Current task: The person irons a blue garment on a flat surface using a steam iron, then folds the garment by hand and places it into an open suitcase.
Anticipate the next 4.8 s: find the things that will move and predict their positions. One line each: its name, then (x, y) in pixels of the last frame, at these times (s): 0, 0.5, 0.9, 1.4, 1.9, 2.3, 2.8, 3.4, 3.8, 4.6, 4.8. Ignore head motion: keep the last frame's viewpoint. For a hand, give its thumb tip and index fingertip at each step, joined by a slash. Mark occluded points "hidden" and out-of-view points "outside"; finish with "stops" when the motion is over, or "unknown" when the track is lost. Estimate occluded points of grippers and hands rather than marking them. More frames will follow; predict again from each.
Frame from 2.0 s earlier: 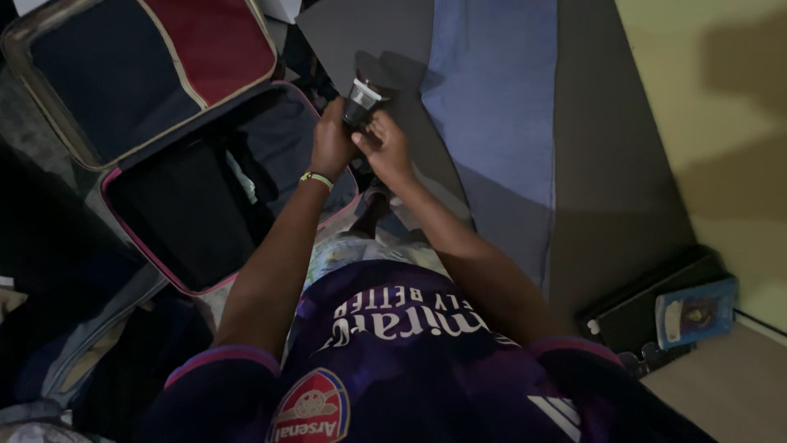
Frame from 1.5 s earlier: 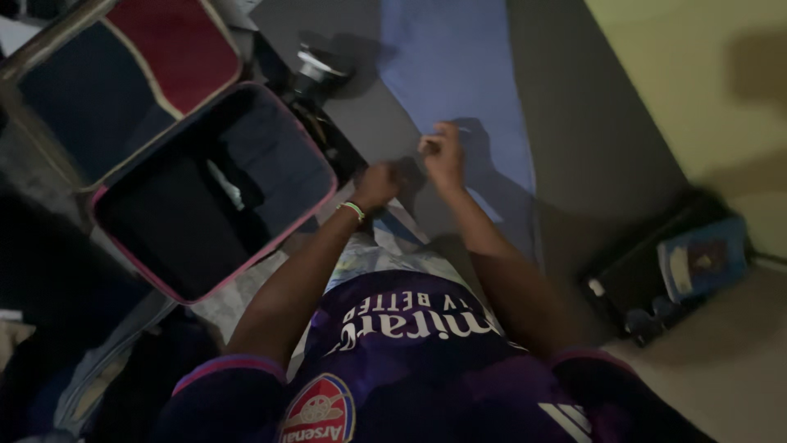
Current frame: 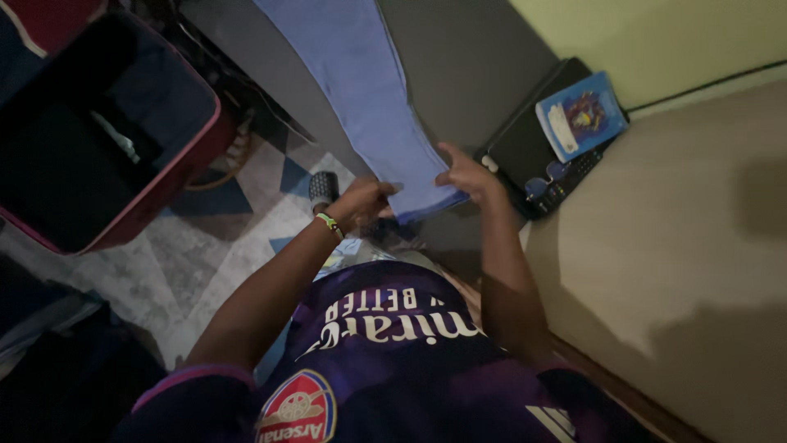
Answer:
black and silver clothes iron: outside outside outside outside outside outside outside outside outside (334, 49) (380, 87)
light blue jeans: (369, 105) (328, 30) outside outside outside (339, 11) stops
left hand: (396, 185)/(401, 186) (334, 79)/(348, 82) outside/(317, 16) outside (316, 25)/outside (344, 103)/(325, 78) (339, 126)/(319, 116) (185, 40)/(159, 20) (161, 19)/(161, 1) (327, 92)/(327, 100) (350, 119)/(343, 113)
right hand: (436, 183)/(438, 149) (425, 29)/(399, 54) outside/(374, 2) outside outside (400, 75)/(411, 50) (405, 103)/(418, 93) (238, 49)/(245, 26) (187, 29)/(180, 5) (363, 50)/(362, 66) (395, 69)/(392, 83)

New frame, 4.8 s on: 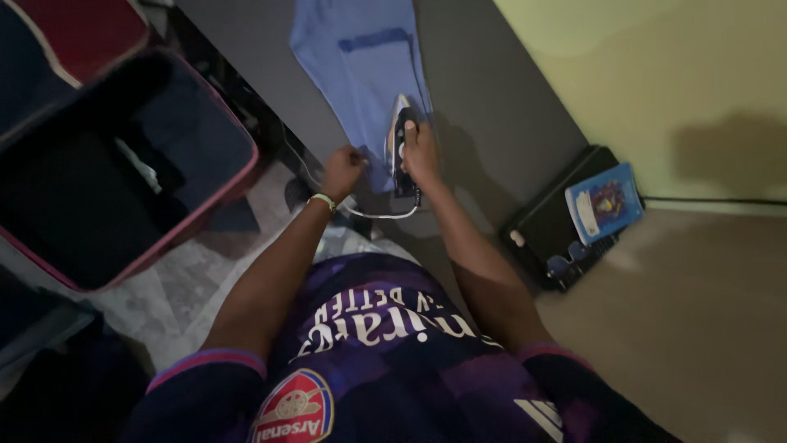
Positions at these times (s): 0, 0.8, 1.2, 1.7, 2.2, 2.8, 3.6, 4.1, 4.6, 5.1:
black and silver clothes iron: (402, 145) (385, 110) (407, 106) (411, 144) (409, 178) (426, 136) (400, 117) (415, 81) (419, 100) (444, 145)
left hand: (366, 162)/(359, 157) (382, 185)/(368, 161) (376, 177)/(371, 158) (379, 181)/(377, 163) (388, 180)/(375, 157) (390, 180)/(380, 122) (364, 113)/(365, 98) (355, 116)/(369, 101) (370, 119)/(365, 96) (399, 184)/(385, 129)
right hand: (410, 122)/(407, 133) (383, 84)/(393, 90) (414, 74)/(422, 85) (416, 120)/(419, 135) (413, 158)/(421, 168) (433, 112)/(440, 125) (411, 94)/(406, 114) (452, 59)/(432, 72) (441, 67)/(432, 83) (459, 118)/(455, 132)

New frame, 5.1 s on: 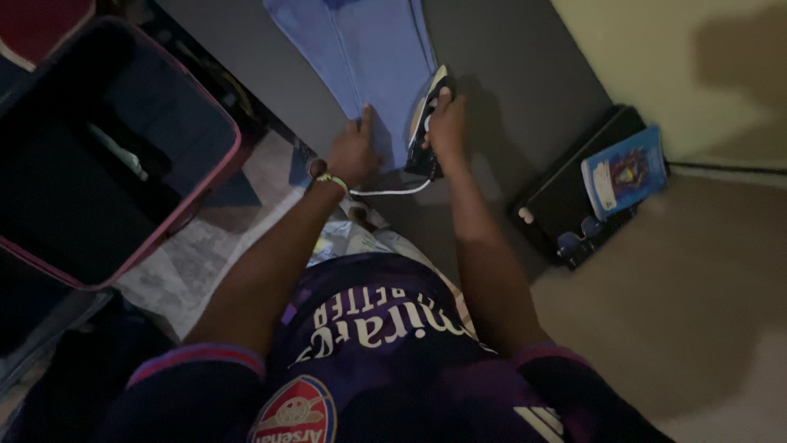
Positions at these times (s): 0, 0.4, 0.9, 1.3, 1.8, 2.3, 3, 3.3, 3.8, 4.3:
black and silver clothes iron: (428, 123) (398, 154) (389, 96) (421, 122) (438, 158) (308, 71) (98, 32) (120, 38) outside outside
left hand: (380, 165)/(363, 104) (366, 140)/(363, 94) (370, 144)/(346, 94) (371, 147)/(356, 93) (368, 155)/(349, 118) (310, 129)/(295, 88) (174, 87)/(144, 67) (173, 84)/(151, 60) (239, 130)/(235, 128) (351, 148)/(335, 133)
right hand: (445, 90)/(442, 106) (407, 128)/(406, 144) (392, 65)/(400, 76) (436, 89)/(434, 107) (466, 127)/(453, 137) (311, 85)/(321, 74) (164, 90)/(172, 70) (169, 89)/(176, 68) (237, 96)/(246, 77) (419, 117)/(442, 113)

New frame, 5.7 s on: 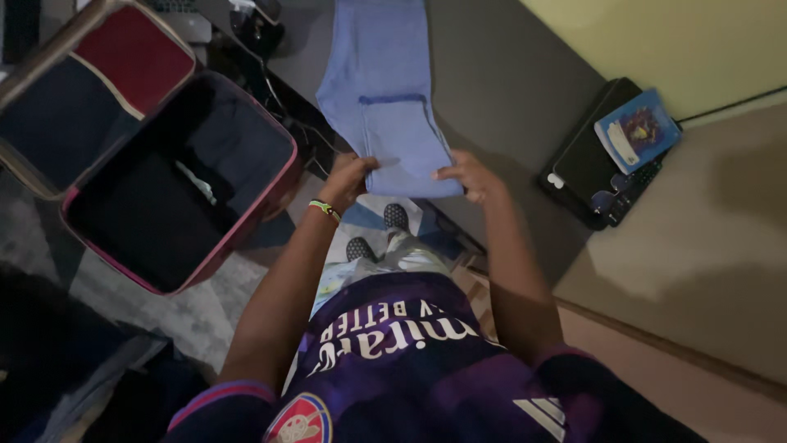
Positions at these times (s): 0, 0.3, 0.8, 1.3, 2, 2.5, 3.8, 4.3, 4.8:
black and silver clothes iron: (256, 22) (256, 22) (256, 22) (256, 22) (256, 22) (256, 22) (182, 100) (331, 101) (367, 102)
light blue jeans: (387, 98) (398, 96) (419, 73) (386, 81) (359, 68) stops
left hand: (376, 166)/(380, 164) (381, 148)/(372, 129) (372, 67)/(392, 87) (345, 32)/(351, 44) (347, 62)/(328, 37) (349, 125)/(328, 96) (246, 124)/(255, 121) (342, 115)/(348, 120) (359, 133)/(349, 101)
right hand: (435, 181)/(429, 166) (452, 162)/(456, 124) (510, 65)/(462, 80) (436, 20)/(426, 31) (411, 20)/(422, 7) (393, 84)/(402, 56) (259, 128)/(265, 116) (355, 103)/(362, 113) (372, 87)/(379, 107)

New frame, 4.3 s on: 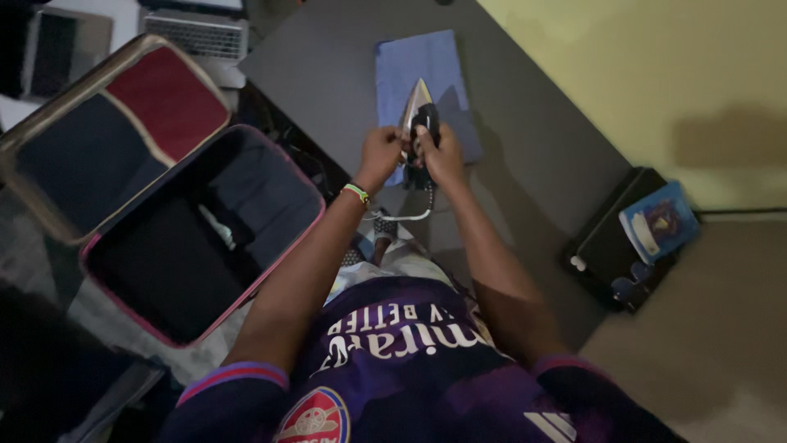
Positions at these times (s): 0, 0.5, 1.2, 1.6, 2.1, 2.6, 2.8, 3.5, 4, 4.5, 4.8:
black and silver clothes iron: (419, 129) (460, 126) (446, 49) (452, 98) (433, 115) (449, 68) (443, 85) (439, 74) (458, 108) (471, 167) (490, 124)
light blue jeans: (424, 96) (424, 96) (424, 96) (424, 96) (424, 96) (424, 96) (424, 96) (399, 109) (430, 136) (469, 117) (469, 117)
left hand: (403, 138)/(408, 143) (412, 155)/(405, 124) (397, 114)/(382, 53) (397, 125)/(381, 61) (391, 139)/(364, 124) (391, 117)/(400, 79) (389, 115)/(394, 76) (381, 107)/(372, 73) (400, 180)/(388, 174) (411, 163)/(430, 119) (415, 159)/(424, 123)
right hand: (420, 128)/(423, 138) (434, 114)/(436, 132) (419, 39)/(432, 49) (429, 92)/(445, 99) (412, 113)/(419, 125) (435, 61)/(449, 66) (425, 86)/(443, 91) (414, 68)/(430, 72) (433, 87)/(444, 99) (441, 149)/(456, 152) (460, 103)/(475, 112)

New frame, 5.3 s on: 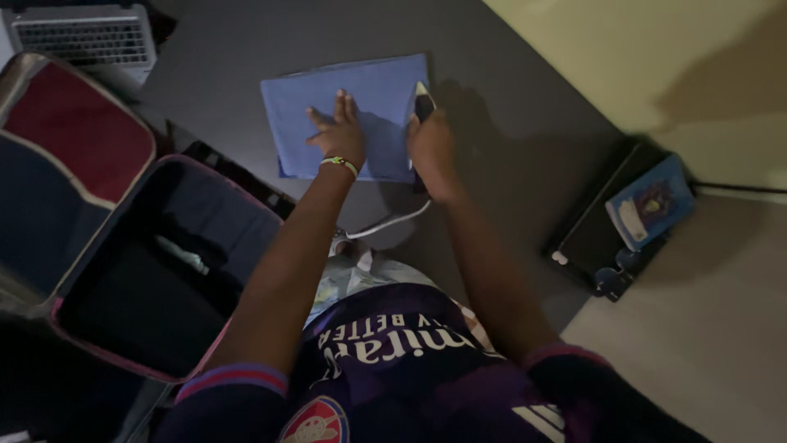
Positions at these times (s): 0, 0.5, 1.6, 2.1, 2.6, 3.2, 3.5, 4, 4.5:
black and silver clothes iron: (422, 135) (411, 93) (415, 100) (444, 143) (388, 138) (370, 141) (359, 120) (355, 121) (404, 149)
light blue jeans: (350, 119) (350, 119) (350, 119) (377, 107) (369, 107) (390, 93) (382, 89) stops
left hand: (350, 142)/(346, 96) (370, 153)/(373, 93) (374, 152)/(374, 88) (359, 129)/(329, 96) (327, 159)/(304, 135) (332, 148)/(315, 135) (331, 155)/(327, 148) (335, 157)/(338, 151) (358, 152)/(366, 125)
right hand: (413, 116)/(434, 116) (403, 67)/(422, 69) (405, 80)/(425, 81) (450, 115)/(459, 127) (386, 108)/(389, 125) (363, 112)/(368, 137) (354, 88)/(362, 106) (342, 92)/(357, 100) (401, 128)/(419, 132)

